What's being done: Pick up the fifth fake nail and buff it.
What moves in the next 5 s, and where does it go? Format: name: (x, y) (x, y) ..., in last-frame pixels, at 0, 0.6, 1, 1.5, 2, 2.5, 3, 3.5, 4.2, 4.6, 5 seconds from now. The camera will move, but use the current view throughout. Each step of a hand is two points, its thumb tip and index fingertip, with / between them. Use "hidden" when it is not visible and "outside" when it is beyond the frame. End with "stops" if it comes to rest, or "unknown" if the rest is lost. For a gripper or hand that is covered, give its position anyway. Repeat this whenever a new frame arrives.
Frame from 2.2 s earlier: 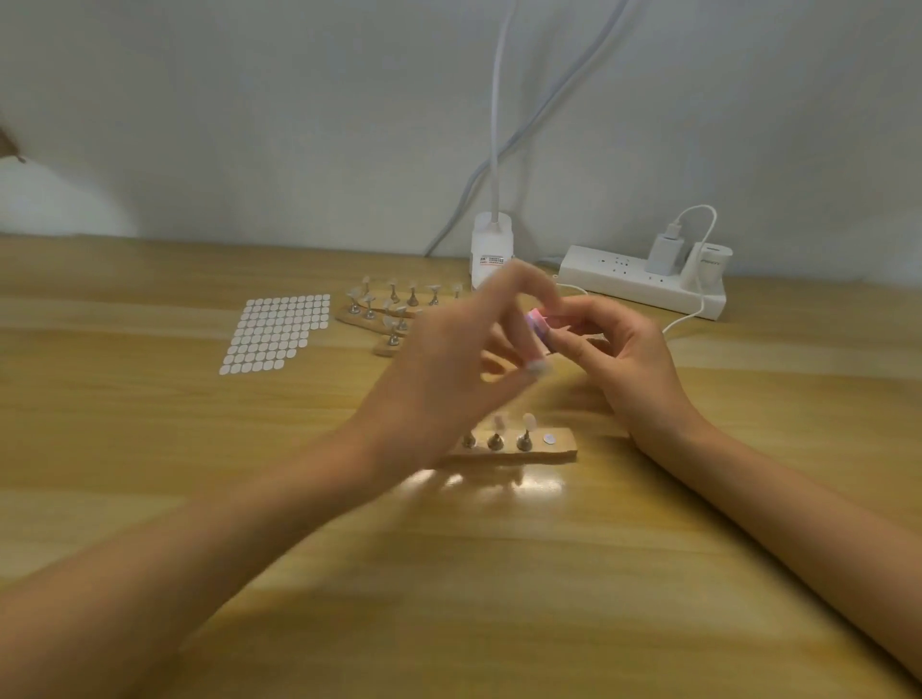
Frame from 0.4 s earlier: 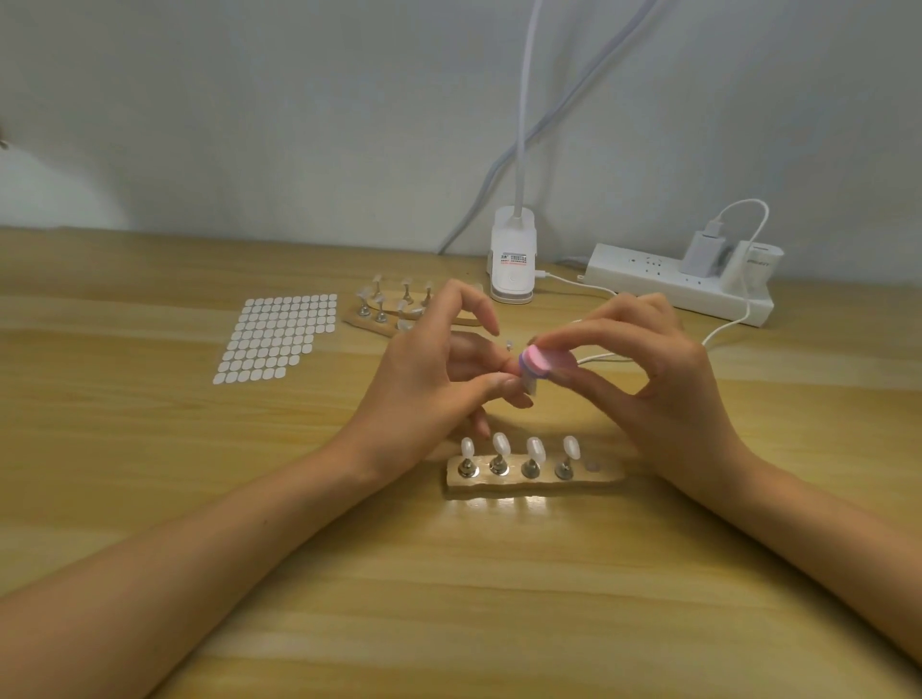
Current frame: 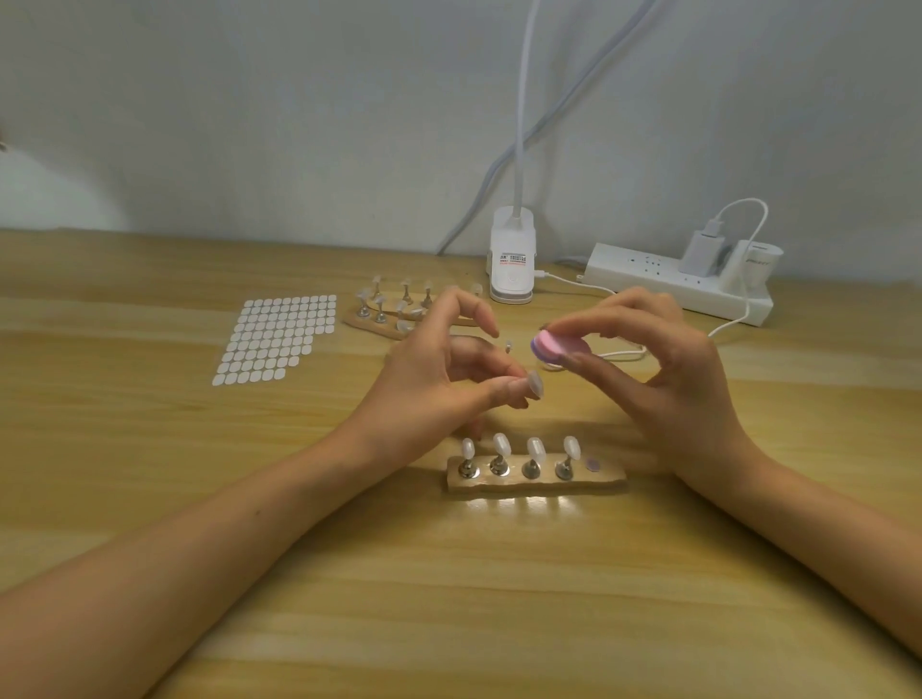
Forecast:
pink and purple nail buffer: (558, 346) (531, 390) (537, 384) (538, 377) (547, 364) (544, 379) (533, 393) (535, 391) (536, 383) (535, 390) (552, 372)
left hand: (537, 386)/(494, 334) (528, 380)/(498, 335) (527, 382)/(500, 339) (526, 379)/(500, 340) (518, 374)/(491, 341) (523, 377)/(491, 344) (520, 376)/(492, 343) (524, 376)/(492, 344) (521, 377)/(488, 341) (524, 387)/(494, 345) (523, 379)/(492, 342)
right hand: (557, 358)/(547, 332) (534, 391)/(525, 363) (539, 385)/(531, 355) (543, 379)/(535, 350) (544, 374)/(535, 348) (540, 382)/(531, 357) (537, 388)/(527, 365) (538, 387)/(528, 363) (534, 387)/(525, 360) (543, 381)/(530, 357) (550, 375)/(537, 350)

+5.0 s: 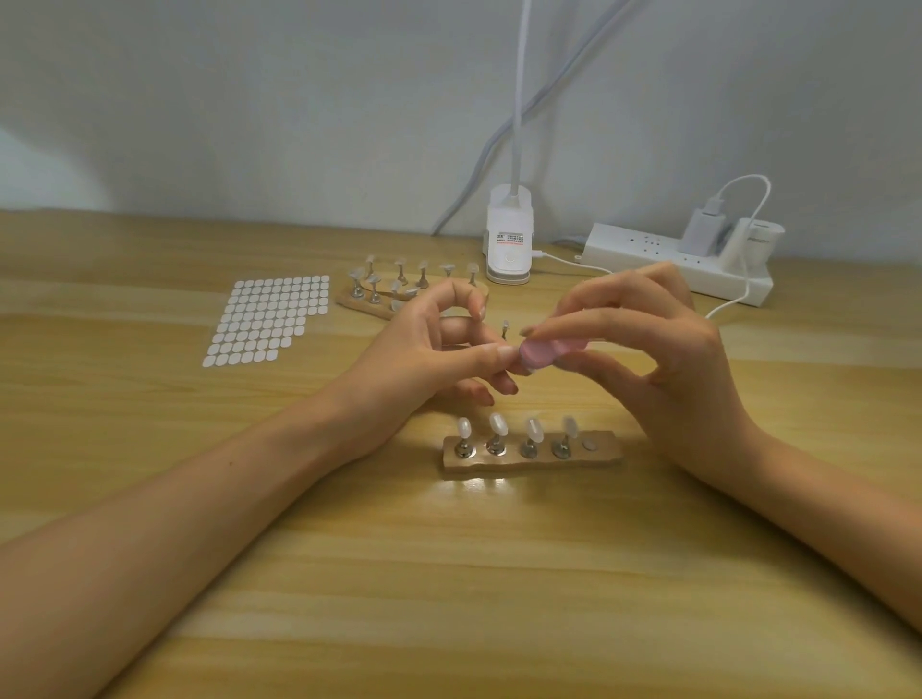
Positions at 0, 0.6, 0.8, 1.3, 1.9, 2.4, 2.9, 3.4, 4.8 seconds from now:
pink and purple nail buffer: (550, 350) (545, 351) (543, 336) (558, 338) (549, 343) (548, 349) (537, 369) stops
right hand: (548, 354)/(534, 328) (547, 352)/(533, 328) (553, 349)/(539, 325) (559, 345)/(552, 309) (546, 357)/(537, 327) (545, 360)/(536, 332) (536, 370)/(526, 343) (535, 372)/(528, 345) (542, 371)/(537, 342)

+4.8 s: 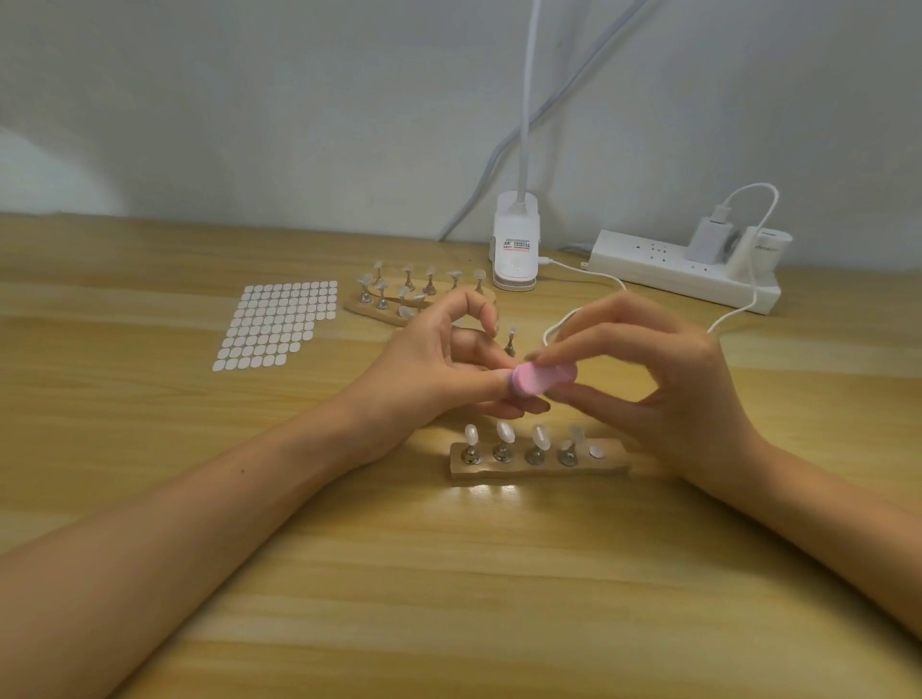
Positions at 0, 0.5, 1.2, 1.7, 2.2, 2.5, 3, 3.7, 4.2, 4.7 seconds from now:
pink and purple nail buffer: (542, 378) (575, 327) (546, 355) (543, 365) (536, 379) (529, 386) (542, 366) (541, 364) (537, 368) (547, 352)
left hand: (533, 380)/(495, 334) (537, 366)/(505, 326) (531, 376)/(508, 317) (524, 382)/(497, 338) (530, 386)/(506, 342) (534, 391)/(511, 342) (532, 386)/(520, 316) (529, 386)/(527, 262) (528, 384)/(529, 271) (529, 383)/(531, 278)
right hand: (549, 378)/(544, 350) (578, 338)/(574, 316) (553, 368)/(542, 339) (545, 374)/(536, 344) (539, 383)/(530, 353) (534, 387)/(525, 362) (546, 377)/(534, 348) (547, 370)/(534, 344) (543, 374)/(530, 344) (552, 360)/(539, 333)

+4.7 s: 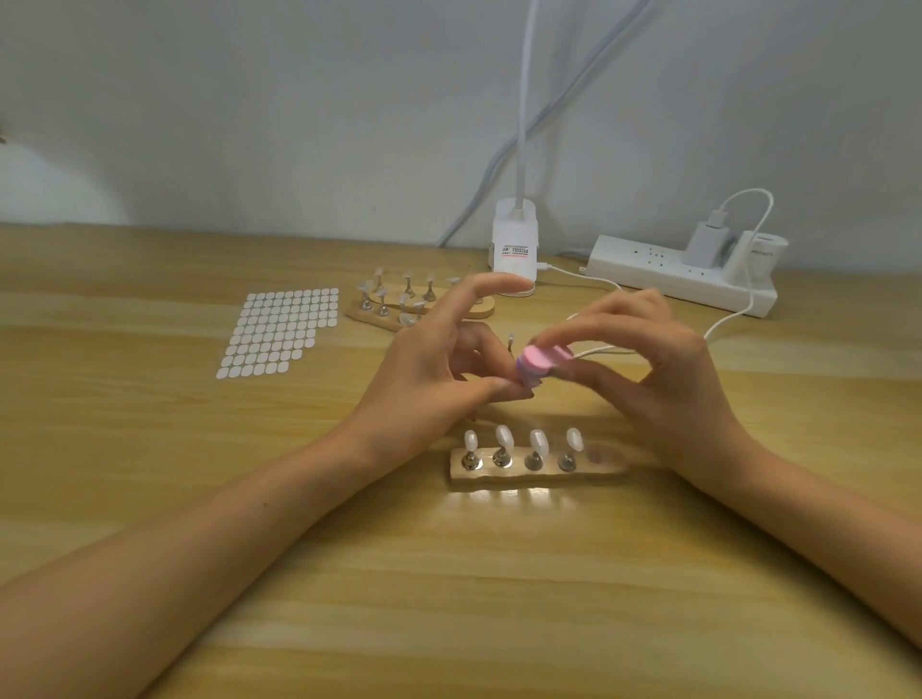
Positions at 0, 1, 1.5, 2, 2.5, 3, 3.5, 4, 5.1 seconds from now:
pink and purple nail buffer: (545, 359) (545, 360) (544, 359) (548, 355) (547, 358) (544, 363) (538, 372) (533, 384) (547, 350)
left hand: (527, 389)/(528, 285) (522, 392)/(530, 297) (521, 392)/(530, 291) (518, 391)/(531, 297) (524, 392)/(531, 294) (525, 390)/(530, 291) (526, 393)/(531, 295) (534, 389)/(532, 294) (527, 379)/(503, 318)
right hand: (550, 367)/(537, 340) (547, 364)/(534, 342) (549, 363)/(532, 340) (549, 363)/(536, 342) (546, 369)/(534, 342) (544, 370)/(532, 343) (541, 374)/(529, 349) (536, 384)/(522, 358) (549, 361)/(536, 335)

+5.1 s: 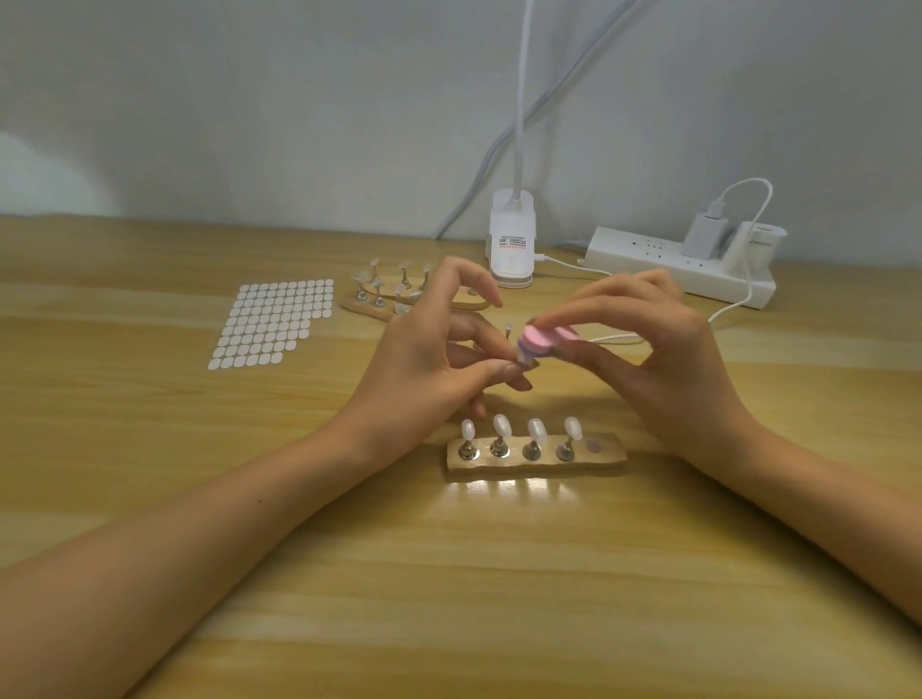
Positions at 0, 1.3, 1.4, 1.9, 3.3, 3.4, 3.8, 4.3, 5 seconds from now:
pink and purple nail buffer: (546, 339) (529, 366) (550, 338) (547, 342) (535, 348) (540, 342) (536, 343) stops
left hand: (525, 369)/(500, 306) (522, 368)/(480, 329) stops
right hand: (548, 350)/(535, 323) (533, 365)/(521, 339) (546, 344)/(535, 324) (542, 351)/(532, 328) (532, 355)/(529, 330) (534, 348)/(533, 325) (539, 349)/(527, 328) (535, 358)/(524, 333) (539, 343)/(533, 326)

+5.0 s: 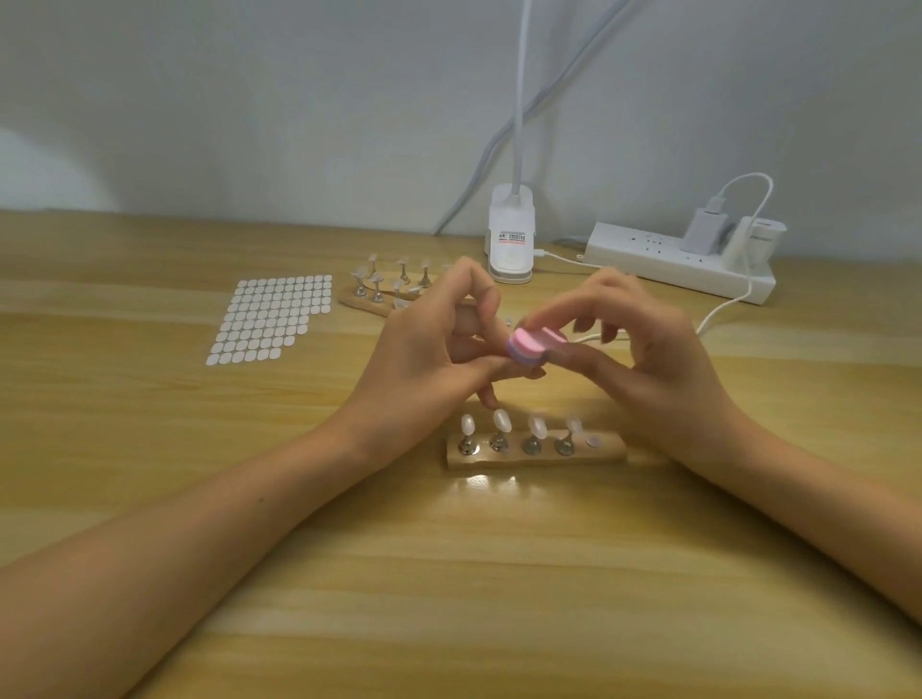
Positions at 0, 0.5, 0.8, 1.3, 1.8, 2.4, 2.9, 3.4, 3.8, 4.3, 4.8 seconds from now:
pink and purple nail buffer: (534, 344) (531, 347) (535, 340) (538, 334) (538, 334) (544, 333) (557, 318) (574, 322) (601, 346) (614, 355) (614, 360)
left hand: (521, 360)/(483, 324) (521, 354)/(489, 316) (523, 352)/(483, 316) (524, 352)/(488, 317) (523, 351)/(486, 318) (524, 353)/(488, 319) (524, 350)/(482, 315) (533, 363)/(504, 301) (534, 365)/(514, 293) (527, 373)/(512, 298) (527, 373)/(505, 287)
right hand: (538, 337)/(532, 320) (535, 346)/(528, 321) (536, 345)/(528, 320) (538, 339)/(530, 315) (539, 340)/(532, 317) (544, 335)/(536, 315) (559, 316)/(549, 301) (583, 316)/(536, 299) (529, 366)/(515, 320) (535, 370)/(526, 344) (530, 361)/(530, 345)

